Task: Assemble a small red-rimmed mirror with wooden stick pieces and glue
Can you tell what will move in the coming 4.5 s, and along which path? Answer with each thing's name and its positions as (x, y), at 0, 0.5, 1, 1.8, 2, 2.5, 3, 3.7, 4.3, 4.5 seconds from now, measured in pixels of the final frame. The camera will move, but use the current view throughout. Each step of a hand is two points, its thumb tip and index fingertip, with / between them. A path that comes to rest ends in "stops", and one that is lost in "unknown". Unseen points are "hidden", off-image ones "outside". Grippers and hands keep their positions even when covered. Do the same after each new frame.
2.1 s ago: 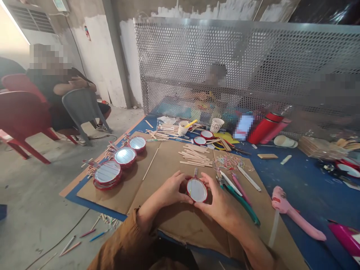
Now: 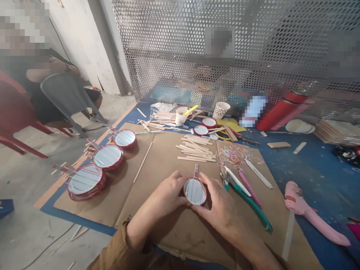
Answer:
small red-rimmed round mirror: (195, 191) (195, 191) (194, 190) (194, 191) (194, 191) (194, 190) (194, 193) (195, 195) (195, 195) (194, 201)
left hand: (190, 203)/(196, 180) (190, 202)/(193, 184) (187, 202)/(191, 181) (190, 204)/(190, 175) (189, 201)/(189, 175) (188, 199)/(192, 179) (186, 198)/(189, 186) (186, 192)/(190, 188) (184, 178)/(190, 178) (182, 177)/(189, 177)
right hand: (194, 200)/(198, 175) (194, 199)/(196, 176) (193, 200)/(196, 176) (195, 204)/(196, 175) (192, 202)/(197, 174) (196, 200)/(196, 173) (199, 205)/(194, 176) (199, 207)/(194, 177) (200, 196)/(198, 176) (214, 186)/(206, 180)

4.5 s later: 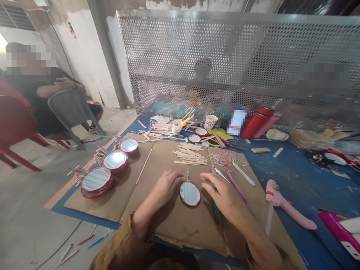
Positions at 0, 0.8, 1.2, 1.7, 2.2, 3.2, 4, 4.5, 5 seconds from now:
left hand: (179, 177)/(184, 178) (187, 182)/(189, 180) (192, 190)/(192, 182) (188, 182)/(190, 183) (183, 176)/(185, 183) (181, 182)/(181, 187) (180, 181)/(181, 188) (179, 179)/(182, 185) (177, 180)/(183, 183)
right hand: (205, 183)/(199, 178) (195, 169)/(189, 170) (203, 165)/(198, 165) (196, 169)/(192, 169) (193, 176)/(186, 176) (241, 148)/(237, 150) (226, 166)/(224, 167) (202, 164)/(201, 169) (192, 172)/(184, 170)

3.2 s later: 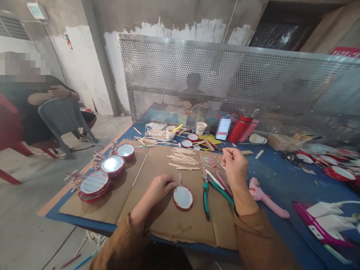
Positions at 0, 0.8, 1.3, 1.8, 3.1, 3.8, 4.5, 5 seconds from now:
left hand: (175, 183)/(175, 188) (174, 182)/(175, 188) (173, 181)/(176, 186) (171, 181)/(177, 184) (182, 184)/(183, 186) (183, 185)/(184, 183) (172, 178)/(173, 184) (172, 181)/(174, 185)
right hand: (225, 149)/(222, 151) (215, 167)/(214, 168) (193, 166)/(193, 171) (185, 174)/(178, 173) (187, 175)/(181, 175) (187, 175)/(181, 175) (185, 175)/(184, 177) (187, 180)/(182, 180)

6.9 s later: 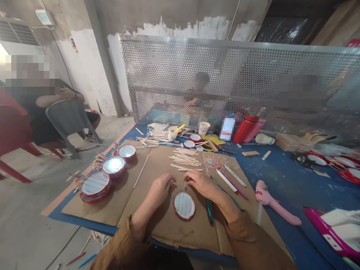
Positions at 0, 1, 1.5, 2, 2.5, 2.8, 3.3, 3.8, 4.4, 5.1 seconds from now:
long thin wooden stick: (142, 171) (142, 171) (142, 171) (142, 171) (142, 171) (142, 171) (143, 164) (172, 174) (180, 171) (180, 171)
green-handled pliers: (215, 197) (215, 197) (215, 197) (215, 197) (215, 197) (215, 197) (215, 197) (215, 197) (215, 197) (212, 186)
left hand: (171, 180)/(176, 184) (179, 188)/(183, 188) (174, 182)/(181, 181) (177, 186)/(181, 188) (178, 187)/(181, 190) (177, 187)/(179, 191) (166, 173)/(172, 174) (167, 174)/(170, 169) (170, 177)/(172, 178) (170, 177)/(173, 181)
right hand: (191, 181)/(185, 182) (188, 180)/(186, 179) (193, 180)/(188, 178) (196, 156)/(194, 158) (182, 154)/(180, 156) (154, 158)/(148, 158) (162, 160)/(160, 161) (184, 174)/(179, 176) (246, 193)/(243, 197) (217, 197)/(216, 183)

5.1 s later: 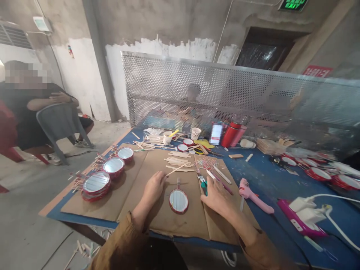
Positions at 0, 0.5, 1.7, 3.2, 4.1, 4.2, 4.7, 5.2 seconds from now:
green-handled pliers: (203, 184) (209, 171) (193, 174) (195, 175) (189, 175) (189, 175) (189, 176) (187, 177)
right hand: (207, 194)/(207, 182) (218, 161)/(202, 158) (190, 181)/(185, 174) (191, 181)/(184, 174) (187, 183)/(184, 177) (188, 183)/(184, 177) (188, 183)/(184, 174) (186, 185)/(181, 178)

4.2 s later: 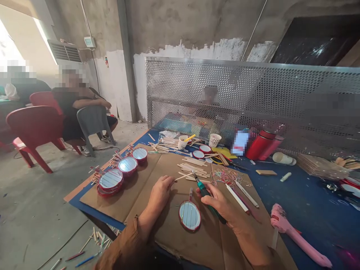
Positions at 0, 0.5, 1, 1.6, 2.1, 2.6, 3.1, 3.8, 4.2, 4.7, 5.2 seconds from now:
left hand: (172, 182)/(178, 184) (172, 182)/(177, 184) (173, 182)/(177, 186) (172, 182)/(176, 185) (177, 185)/(175, 188) (179, 186)/(175, 191) stops

